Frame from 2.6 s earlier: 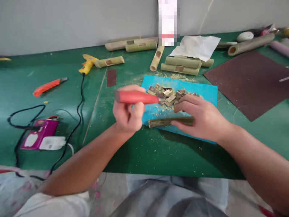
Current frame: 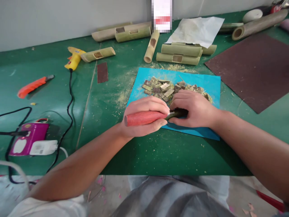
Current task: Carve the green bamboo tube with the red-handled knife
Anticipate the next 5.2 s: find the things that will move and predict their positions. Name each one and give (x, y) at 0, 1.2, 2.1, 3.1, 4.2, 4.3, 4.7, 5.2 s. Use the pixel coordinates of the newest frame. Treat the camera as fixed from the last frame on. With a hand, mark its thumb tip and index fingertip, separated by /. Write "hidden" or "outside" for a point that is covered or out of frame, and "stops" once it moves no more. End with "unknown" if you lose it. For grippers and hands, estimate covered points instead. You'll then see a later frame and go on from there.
red-handled carving knife: (149, 117) (134, 118) (150, 114) (134, 120) (145, 102) (148, 100) (151, 92) (147, 89)
green bamboo tube: (171, 115) (165, 115) (172, 114) (164, 116) (163, 110) (164, 111) (165, 109) (163, 109)
left hand: (147, 120)/(150, 117) (135, 111)/(135, 116) (149, 117)/(149, 115) (135, 113)/(133, 119) (141, 98)/(136, 105) (143, 95)/(136, 104) (141, 88)/(131, 101) (143, 81)/(133, 98)
right hand: (149, 119)/(152, 115) (146, 119)/(154, 116) (146, 119)/(154, 117) (147, 119)/(154, 117) (145, 115)/(146, 114) (145, 115)/(146, 114) (142, 114)/(144, 114) (142, 114)/(144, 113)

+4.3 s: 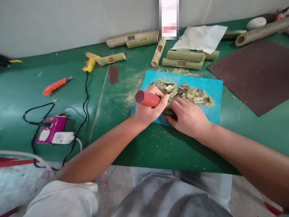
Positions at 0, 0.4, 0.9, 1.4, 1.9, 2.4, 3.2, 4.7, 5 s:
red-handled carving knife: (151, 100) (154, 93) (151, 90) (149, 89) (150, 95) (152, 89) (170, 95) (157, 81) (156, 53)
green bamboo tube: (166, 112) (167, 109) (165, 109) (163, 109) (164, 110) (165, 108) (173, 111) (183, 77) (195, 32)
blue work mat: (180, 99) (180, 99) (180, 99) (180, 99) (180, 99) (180, 99) (180, 99) (186, 98) (186, 86)
pile of bamboo chips: (182, 93) (182, 93) (182, 93) (182, 93) (182, 93) (182, 93) (182, 93) (185, 92) (177, 85)
left hand: (147, 96)/(140, 104) (145, 89)/(136, 101) (147, 83)/(138, 98) (144, 84)/(139, 97) (146, 88)/(137, 101) (146, 85)/(140, 97) (155, 94)/(144, 99) (132, 90)/(137, 78) (130, 68)/(132, 55)
right hand: (148, 115)/(150, 114) (145, 113)/(148, 114) (145, 114)/(148, 113) (146, 113)/(147, 112) (145, 113)/(147, 112) (141, 120)/(147, 118) (144, 126)/(145, 130) (154, 120)/(154, 122) (158, 102)/(157, 106)

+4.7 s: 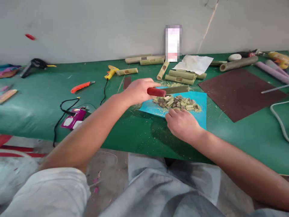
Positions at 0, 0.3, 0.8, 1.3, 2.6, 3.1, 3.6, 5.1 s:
red-handled carving knife: (154, 92) (153, 74) (150, 69) (153, 74) (172, 118) (173, 114) (173, 110) (144, 93)
green bamboo tube: (172, 90) (176, 65) (173, 55) (177, 62) (185, 117) (187, 110) (181, 105) (166, 117)
blue work mat: (175, 106) (175, 98) (178, 93) (178, 103) (176, 113) (173, 114) stops
pile of bamboo chips: (177, 102) (169, 97) (172, 99) (175, 101) (178, 101) (179, 100) (180, 98) (176, 99)
left hand: (135, 96)/(140, 89) (135, 81)/(137, 74) (132, 76)/(135, 70) (134, 81)/(137, 75) (143, 116)/(153, 113) (144, 113)/(154, 109) (145, 110)/(150, 108) (136, 96)/(137, 98)
right hand: (149, 120)/(149, 122) (153, 106)/(153, 109) (155, 91)/(156, 95) (152, 119)/(154, 124) (151, 134)/(152, 140) (151, 135)/(152, 140) (151, 135)/(152, 140) (152, 121)/(153, 118)

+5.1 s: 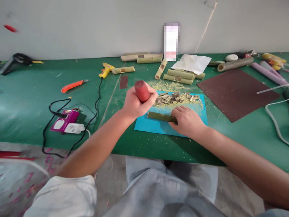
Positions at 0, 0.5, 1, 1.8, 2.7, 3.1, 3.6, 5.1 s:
red-handled carving knife: (144, 94) (156, 98) (151, 100) (147, 99) (145, 101) (143, 100) (142, 101) (146, 98)
green bamboo tube: (165, 118) (166, 115) (163, 115) (159, 116) (158, 117) (157, 116) (156, 116) (159, 116)
left hand: (136, 96)/(137, 99) (148, 97)/(142, 105) (147, 98)/(142, 106) (146, 95)/(142, 105) (144, 96)/(140, 106) (143, 96)/(140, 105) (142, 98)/(139, 107) (147, 94)/(142, 104)
right hand: (151, 121)/(152, 119) (150, 120)/(150, 116) (147, 120)/(149, 118) stops

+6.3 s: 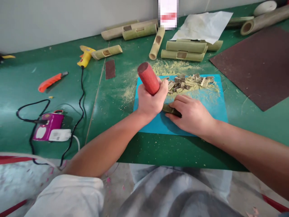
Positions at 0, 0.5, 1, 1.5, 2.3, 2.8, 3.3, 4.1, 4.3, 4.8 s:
red-handled carving knife: (152, 84) (142, 81) hidden hidden (151, 94) (155, 89) (150, 83) (150, 84) (150, 82) (155, 85)
left hand: (151, 78)/(140, 97) (142, 72)/(136, 96) unknown
right hand: (148, 113)/(150, 114) (148, 113)/(150, 112) (148, 110)/(148, 105) (150, 109)/(150, 107) (149, 111)/(150, 110) stops

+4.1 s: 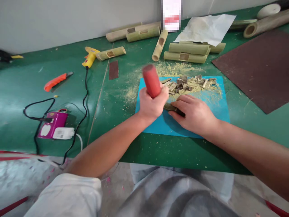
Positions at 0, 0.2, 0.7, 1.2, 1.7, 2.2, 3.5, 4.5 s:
red-handled carving knife: (153, 86) (152, 84) (158, 86) (152, 85) (152, 89) (152, 92) (153, 85) (153, 87)
left hand: (152, 81)/(140, 99) (154, 76)/(145, 95) (154, 86)/(142, 102) (153, 79)/(145, 97) (151, 84)/(143, 99) (150, 87)/(143, 99) (152, 81)/(145, 95) (152, 84)/(144, 98)

